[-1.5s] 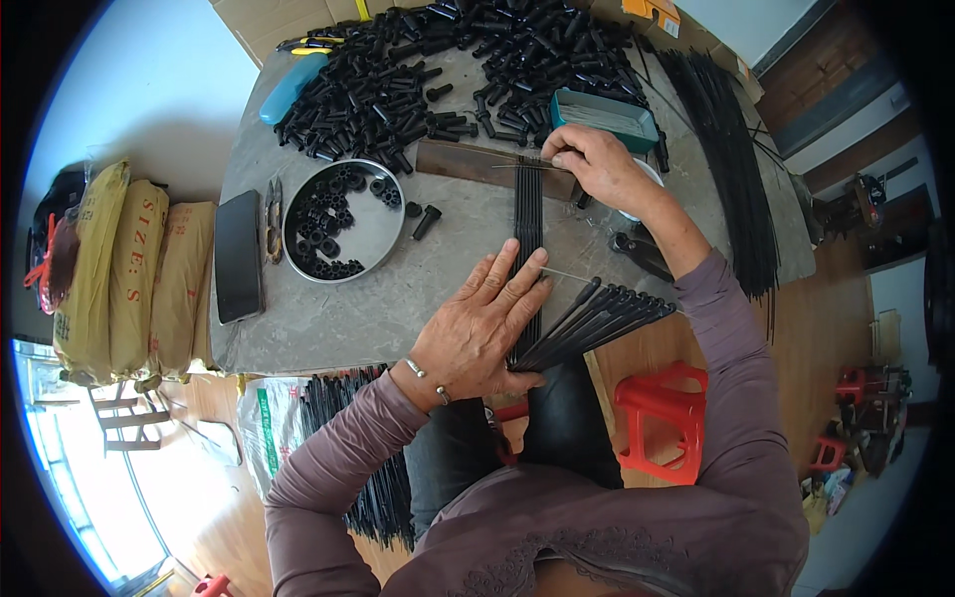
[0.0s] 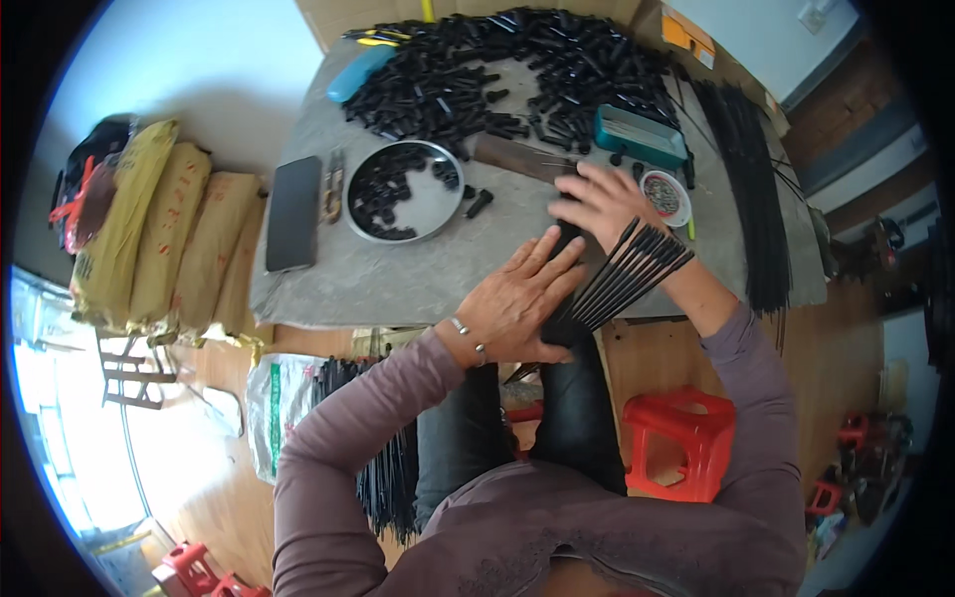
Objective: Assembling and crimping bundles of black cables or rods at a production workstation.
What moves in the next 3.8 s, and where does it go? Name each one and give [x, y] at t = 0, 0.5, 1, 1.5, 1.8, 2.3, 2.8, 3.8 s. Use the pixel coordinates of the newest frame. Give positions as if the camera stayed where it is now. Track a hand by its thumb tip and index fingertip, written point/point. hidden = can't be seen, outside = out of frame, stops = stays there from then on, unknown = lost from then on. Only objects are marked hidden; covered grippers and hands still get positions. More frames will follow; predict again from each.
bundle of wired black umbrella ribs: [567, 291] [435, 280] [528, 446] [587, 318] [593, 299] [542, 364] [579, 370] [572, 377]
left hand: [563, 351]/[577, 266] [341, 49]/[413, 16] [519, 457]/[511, 449] [576, 359]/[567, 365] [613, 356]/[617, 361] [570, 383]/[579, 379] [588, 385]/[591, 387] [582, 405]/[580, 409]
right hand: [586, 220]/[561, 204] [530, 373]/[498, 372] [563, 457]/[553, 446] [569, 478]/[543, 454] [528, 413]/[527, 400] [517, 469]/[519, 460] [734, 75]/[727, 71] [622, 198]/[563, 217]

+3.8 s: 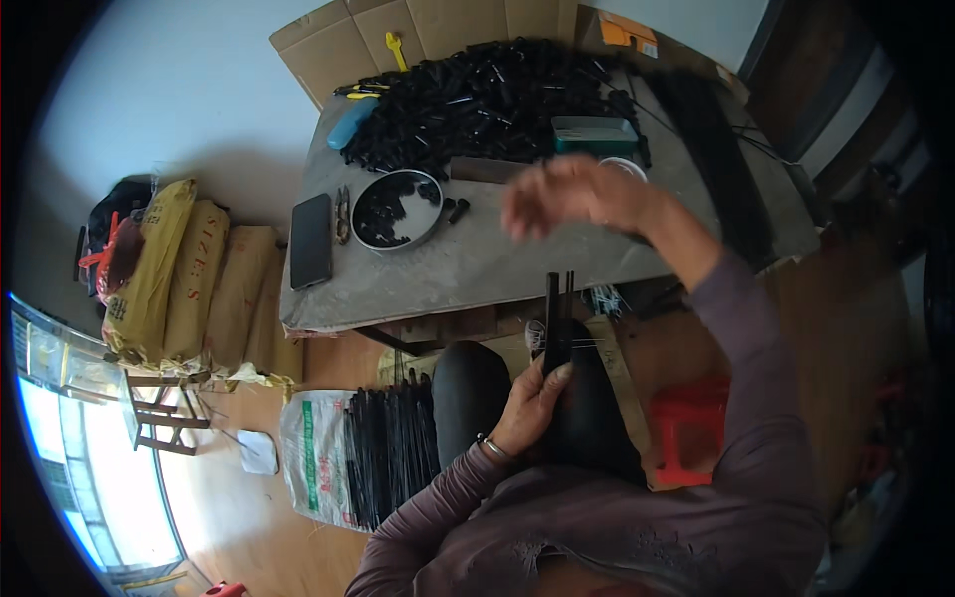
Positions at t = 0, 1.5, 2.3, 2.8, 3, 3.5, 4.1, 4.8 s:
bundle of wired black umbrella ribs: [557, 346] [552, 431] [551, 401] [545, 402] [546, 400] [560, 407] [540, 436] [542, 435]
black plastic cylindrical cap: hidden hidden hidden [455, 132] [468, 141] [503, 167] [475, 340] [472, 335]
left hand: [569, 369]/[572, 376] [494, 308]/[564, 340] [475, 133]/[461, 122] [459, 141]/[455, 116] [468, 151]/[464, 141] [519, 190]/[523, 177] [493, 344]/[499, 328] [499, 337]/[501, 326]
right hand: [540, 173]/[508, 203] [537, 398]/[518, 404] [540, 364]/[519, 372] [533, 367]/[512, 377] [534, 368]/[513, 378] [555, 364]/[542, 362] [529, 398]/[514, 393] [533, 396]/[518, 396]

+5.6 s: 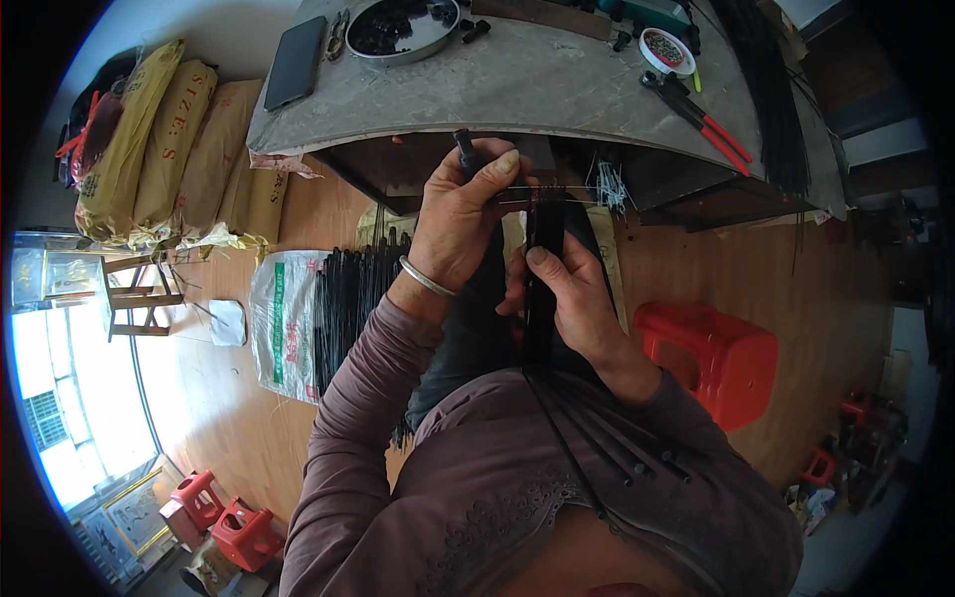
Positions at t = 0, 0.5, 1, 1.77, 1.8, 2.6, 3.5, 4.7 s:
black plastic cylindrical cap: [467, 151] [470, 152] [469, 154] [462, 155] [464, 155] [454, 158] [462, 193] [471, 209]
left hand: [508, 160]/[509, 149] [515, 162]/[513, 152] [518, 164]/[514, 154] [510, 163]/[508, 155] [512, 164]/[510, 156] [505, 166]/[505, 158] [506, 206]/[505, 187] [503, 211]/[510, 208]
right hand: [538, 245]/[519, 250] [537, 243]/[521, 248] [537, 246]/[521, 248] [537, 250]/[521, 246] [536, 250]/[521, 246] [522, 246]/[513, 238] [513, 248]/[513, 249] [512, 238]/[512, 211]

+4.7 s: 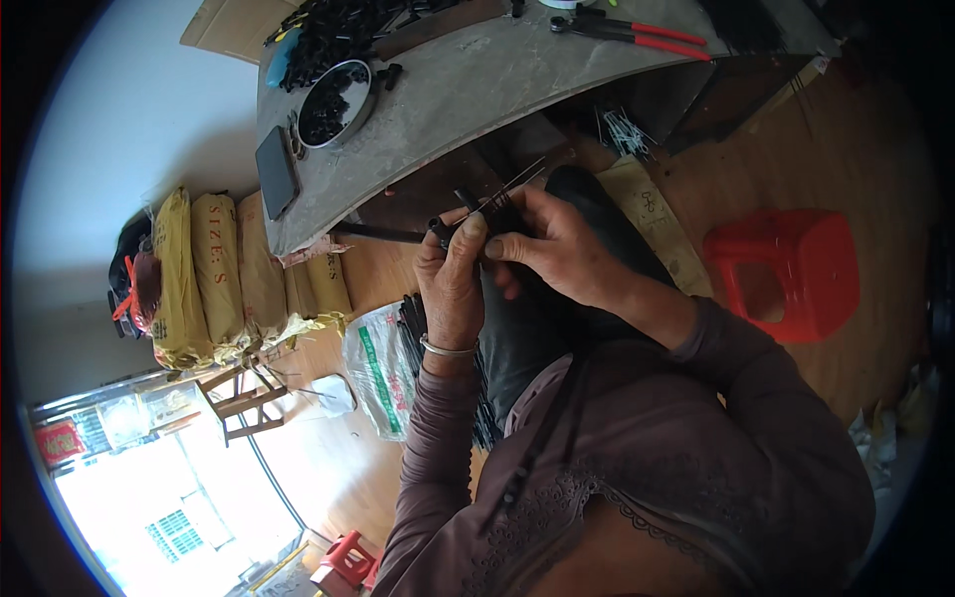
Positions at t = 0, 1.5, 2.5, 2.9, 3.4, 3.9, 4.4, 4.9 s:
black plastic cylindrical cap: [443, 234] [454, 157] [452, 155] [457, 151] [453, 155] [451, 162] [456, 167] [459, 168]
left hand: [469, 224]/[480, 216] [469, 145]/[476, 136] [451, 161]/[447, 118] [468, 157]/[450, 109] [462, 161]/[444, 111] [458, 170]/[443, 117] [471, 197]/[465, 174] [487, 215]/[478, 185]
right hand: [487, 243]/[484, 218] [497, 226]/[493, 217] [497, 224]/[494, 211] [498, 223]/[497, 212] [500, 217]/[498, 213] [497, 221]/[492, 212] [492, 224]/[482, 214] [500, 229]/[501, 226]

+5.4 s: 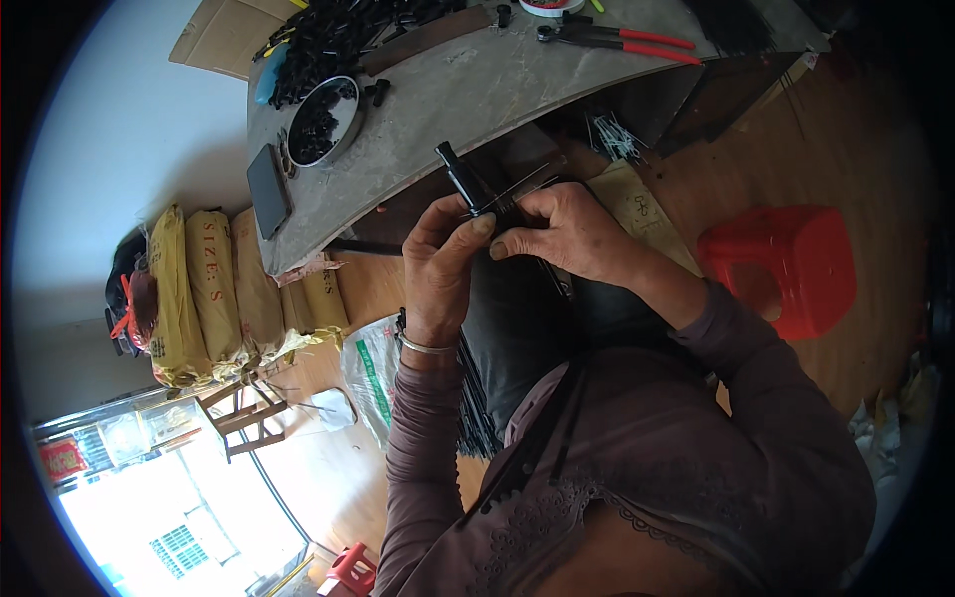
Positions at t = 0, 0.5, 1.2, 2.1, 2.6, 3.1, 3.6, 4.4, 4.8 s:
bundle of wired black umbrella ribs: [545, 287] [544, 290] [547, 296] [541, 301] [544, 302] [510, 265] [502, 260] [521, 260] [526, 263]
black plastic cylindrical cap: [461, 176] [459, 180] [461, 183] [455, 192] [455, 187] [459, 138] [444, 148] [462, 158] [454, 160]
left hand: [483, 222]/[477, 197] [481, 230]/[475, 201] [485, 237]/[478, 209] [480, 254]/[481, 209] [483, 248]/[483, 202] [483, 203]/[450, 176] [470, 193]/[453, 173] [493, 203]/[482, 178] [482, 209]/[471, 179]
right hand: [497, 251]/[507, 237] [497, 248]/[508, 244] [498, 256]/[519, 251] [499, 263]/[503, 259] [494, 245]/[475, 238] [480, 201]/[467, 183] [494, 209]/[497, 193] [497, 223]/[506, 230] [494, 233]/[505, 226]

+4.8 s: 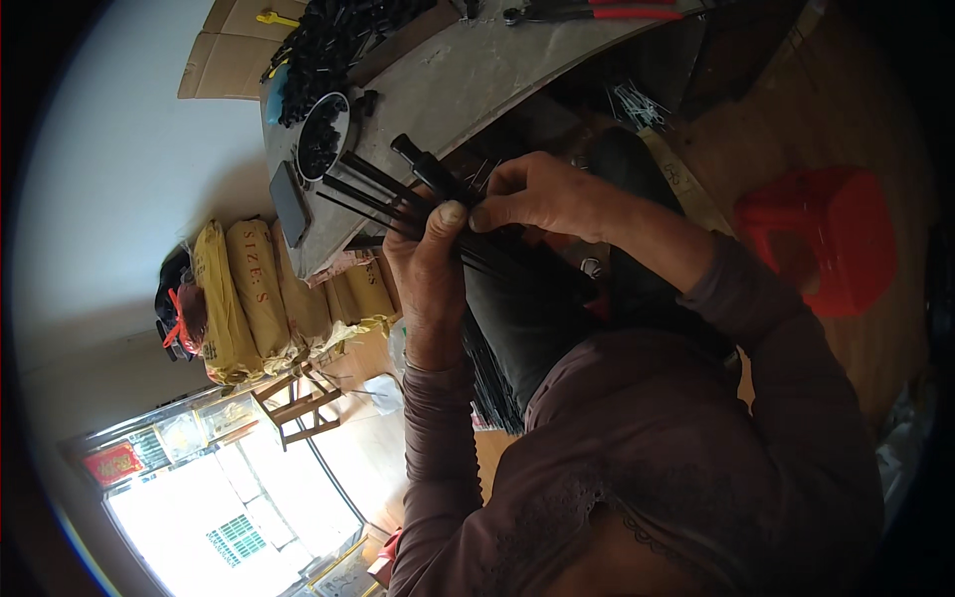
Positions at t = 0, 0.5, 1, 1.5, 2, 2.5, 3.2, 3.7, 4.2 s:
bundle of wired black umbrella ribs: [507, 254] [502, 253] [504, 255] [503, 250] [493, 240] [509, 239] [483, 250] [479, 251] [471, 252]
black plastic cylindrical cap: [425, 164] [416, 165] [426, 171] [431, 165] [423, 155] [438, 143] [421, 174] [415, 169] [410, 172]
red-handled cutting pliers: [588, 7] [588, 7] [588, 7] [588, 7] [588, 7] [588, 7] [569, 7] [546, 187] [553, 198]
left hand: [452, 208]/[446, 179] [429, 200]/[441, 175] [434, 207]/[456, 177] [429, 195]/[481, 171] [427, 180]/[461, 155] [444, 178]/[466, 145] [432, 196]/[479, 193] [426, 195]/[471, 191] [427, 197]/[469, 199]
right hand: [470, 229]/[491, 218] [462, 231]/[483, 212] [471, 226]/[478, 203] [475, 226]/[457, 190] [474, 188]/[478, 160] [494, 154]/[498, 166] [597, 17]/[610, 7] [591, 178]/[580, 159] [590, 222]/[586, 199]

